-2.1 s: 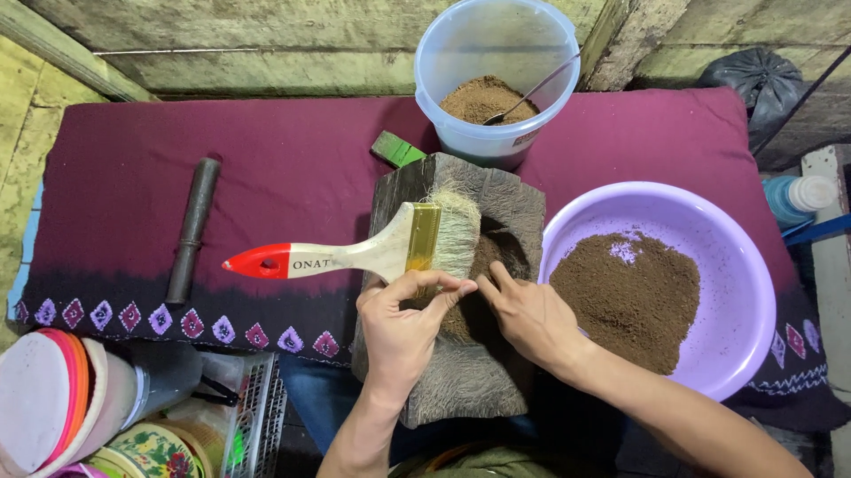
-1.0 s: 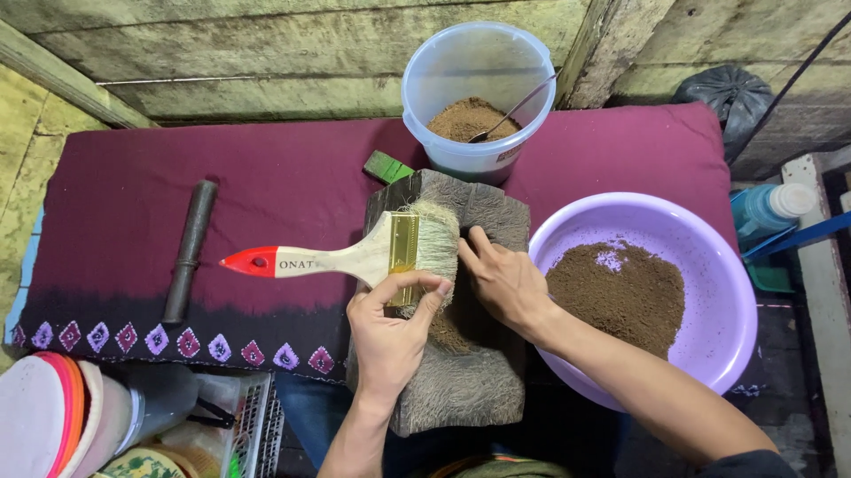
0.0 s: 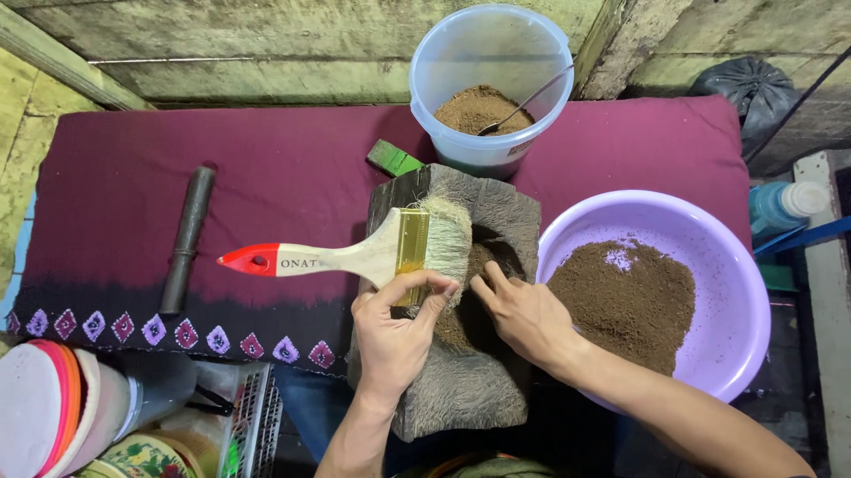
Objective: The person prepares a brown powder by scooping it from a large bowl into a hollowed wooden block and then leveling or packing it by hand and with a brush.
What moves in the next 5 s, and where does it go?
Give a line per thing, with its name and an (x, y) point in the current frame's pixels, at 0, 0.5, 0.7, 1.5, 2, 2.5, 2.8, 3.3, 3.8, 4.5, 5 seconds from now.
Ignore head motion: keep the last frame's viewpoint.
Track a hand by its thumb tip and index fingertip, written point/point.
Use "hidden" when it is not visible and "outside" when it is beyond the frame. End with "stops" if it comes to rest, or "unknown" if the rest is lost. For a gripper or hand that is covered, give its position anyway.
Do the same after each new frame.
left hand: (452, 287)/(450, 282) (454, 282)/(448, 284) (454, 281)/(448, 284) (451, 280)/(442, 280) (429, 267)/(427, 246) (448, 270)/(423, 239) (452, 271)/(448, 258) stops
right hand: (504, 303)/(479, 281) (488, 282)/(473, 274) (495, 306)/(474, 296) (483, 272)/(473, 256) (487, 280)/(475, 269) (492, 275)/(477, 265) (485, 270)/(467, 260) (486, 273)/(469, 266) (503, 271)/(487, 257) (503, 295)/(489, 284) (498, 304)/(477, 292)

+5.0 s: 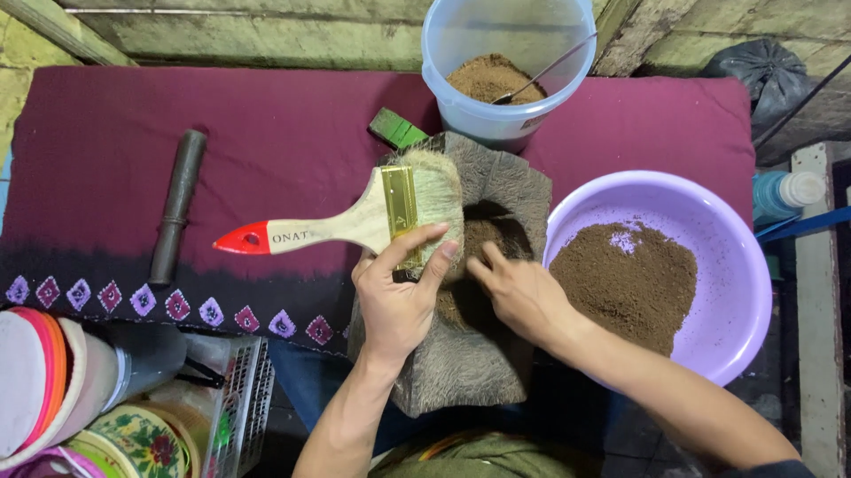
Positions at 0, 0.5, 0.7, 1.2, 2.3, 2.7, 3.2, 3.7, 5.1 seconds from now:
paintbrush with red-tipped wooden handle: (355, 223) (355, 218) (355, 220) (356, 216) (358, 212) (359, 217) (520, 272) (544, 279) (654, 305)
small metal spoon: hidden (491, 218) (485, 269) (485, 276) (471, 289) (464, 290) (553, 263) (669, 282) hidden
left hand: (460, 240)/(451, 224) (459, 240)/(452, 226) (460, 241)/(452, 225) (460, 237)/(453, 224) (459, 235)/(451, 219) (460, 240)/(453, 227) (536, 338)/(513, 333) (506, 316)/(503, 313) (605, 307)/(602, 296)
right hand: (497, 277)/(476, 266) (511, 251)/(498, 241) (513, 271)/(502, 263) (516, 275)/(505, 278) (503, 293)/(500, 306) (485, 307)/(485, 305) (550, 287)/(546, 280) (664, 292)/(664, 291) (690, 340)/(683, 328)

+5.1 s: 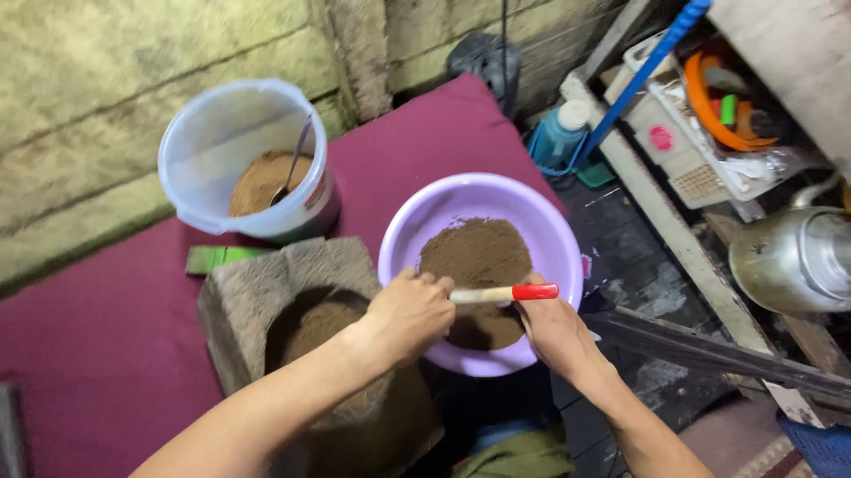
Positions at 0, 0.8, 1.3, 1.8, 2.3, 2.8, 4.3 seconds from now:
paintbrush with red-tipped wooden handle: (473, 296) (463, 284) (444, 260) (431, 252) (428, 254) (430, 246) (428, 242)
small metal spoon: hidden (536, 316) (520, 307) (522, 297) (513, 297) (521, 249) (518, 271)
left hand: (441, 321)/(435, 313) (456, 332)/(436, 311) (431, 310)/(419, 290) (432, 301)/(416, 286) (432, 298)/(416, 284) (431, 294)/(417, 280) (428, 293)/(420, 272)
right hand: (518, 303)/(511, 295) (529, 314)/(521, 309) (504, 305)/(507, 305) (510, 304)/(512, 288) (506, 300)/(510, 298) (509, 257)/(514, 245) (507, 274)/(507, 267)

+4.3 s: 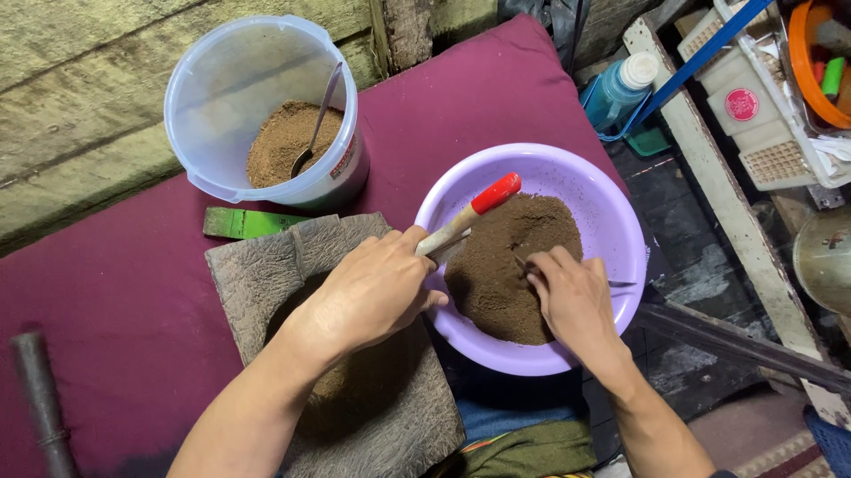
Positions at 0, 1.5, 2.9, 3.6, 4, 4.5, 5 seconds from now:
paintbrush with red-tipped wooden handle: (439, 239) (458, 243) (462, 239) stops
small metal spoon: (543, 271) (516, 275) (577, 231) (567, 239) (550, 257) stops
left hand: (434, 300)/(427, 272) (447, 301)/(427, 281) (445, 292)/(430, 279) (448, 292)/(430, 274) (448, 294)/(431, 274) stops
right hand: (530, 274)/(530, 263) (501, 287)/(503, 280) (562, 232)/(570, 222) (560, 243)/(551, 241) (546, 259)/(538, 262) stops

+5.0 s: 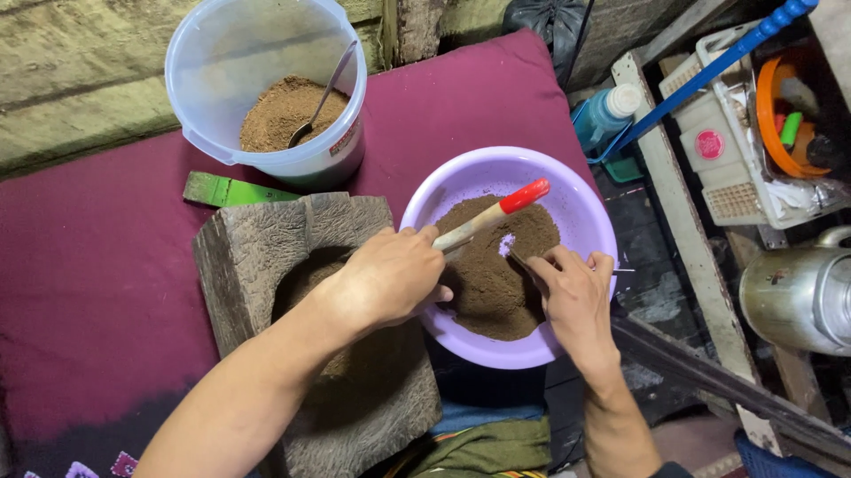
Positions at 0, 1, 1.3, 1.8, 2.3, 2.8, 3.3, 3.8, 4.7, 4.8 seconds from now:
paintbrush with red-tipped wooden handle: (457, 236) (457, 235) (458, 230) (462, 228) (460, 224) (460, 228) (458, 224) (449, 217) (445, 247) (445, 249)
small metal spoon: (540, 266) (586, 265) (536, 283) (560, 258) (481, 288) (501, 286) (485, 288) (520, 328) (503, 259) (492, 266)
left hand: (445, 295)/(423, 269) (444, 297)/(418, 270) (442, 290)/(417, 269) (447, 285)/(422, 267) (444, 281)/(421, 262) (444, 284)/(423, 264) (427, 279)/(423, 259) (398, 259)/(420, 243) (420, 277)/(411, 284) (419, 272)/(409, 289)
right hand: (536, 269)/(530, 271) (568, 267)/(573, 266) (523, 281)/(528, 278) (555, 258)/(548, 255) (475, 294)/(476, 285) (491, 291)/(493, 274) (476, 295)/(478, 279) (514, 331)/(511, 322) (494, 264)/(496, 256) (486, 272)/(487, 265)

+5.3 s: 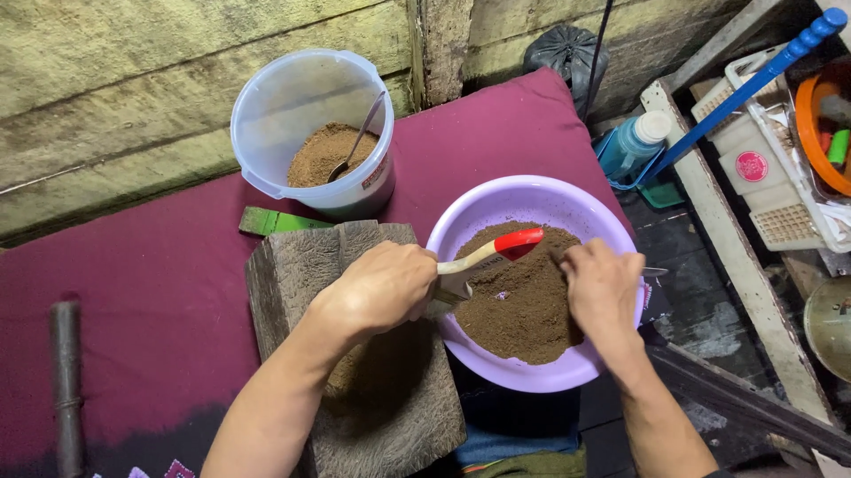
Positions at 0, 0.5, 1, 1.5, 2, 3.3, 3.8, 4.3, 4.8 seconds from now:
paintbrush with red-tipped wooden handle: (449, 270) (448, 266) (446, 260) (443, 261) (444, 256) (443, 251) (405, 246) (249, 354) (224, 377)
small metal spoon: (580, 268) (607, 281) (501, 303) (524, 294) (518, 301) (555, 297) (513, 309) (424, 319) (370, 275)
left hand: (423, 277)/(411, 306) (416, 288)/(409, 307) (404, 290)/(412, 299) (402, 288)/(414, 295) (396, 292)/(413, 286) (401, 291)/(412, 288) (397, 306)/(392, 308) (331, 360)/(325, 347) (312, 356)/(303, 349)
right hand: (564, 268)/(565, 267) (584, 283)/(588, 282) (493, 309)/(495, 302) (511, 300)/(515, 294) (505, 310)/(507, 298) (546, 301)/(549, 292) (510, 325)/(512, 299) (421, 332)/(435, 311) (403, 269)/(389, 263)

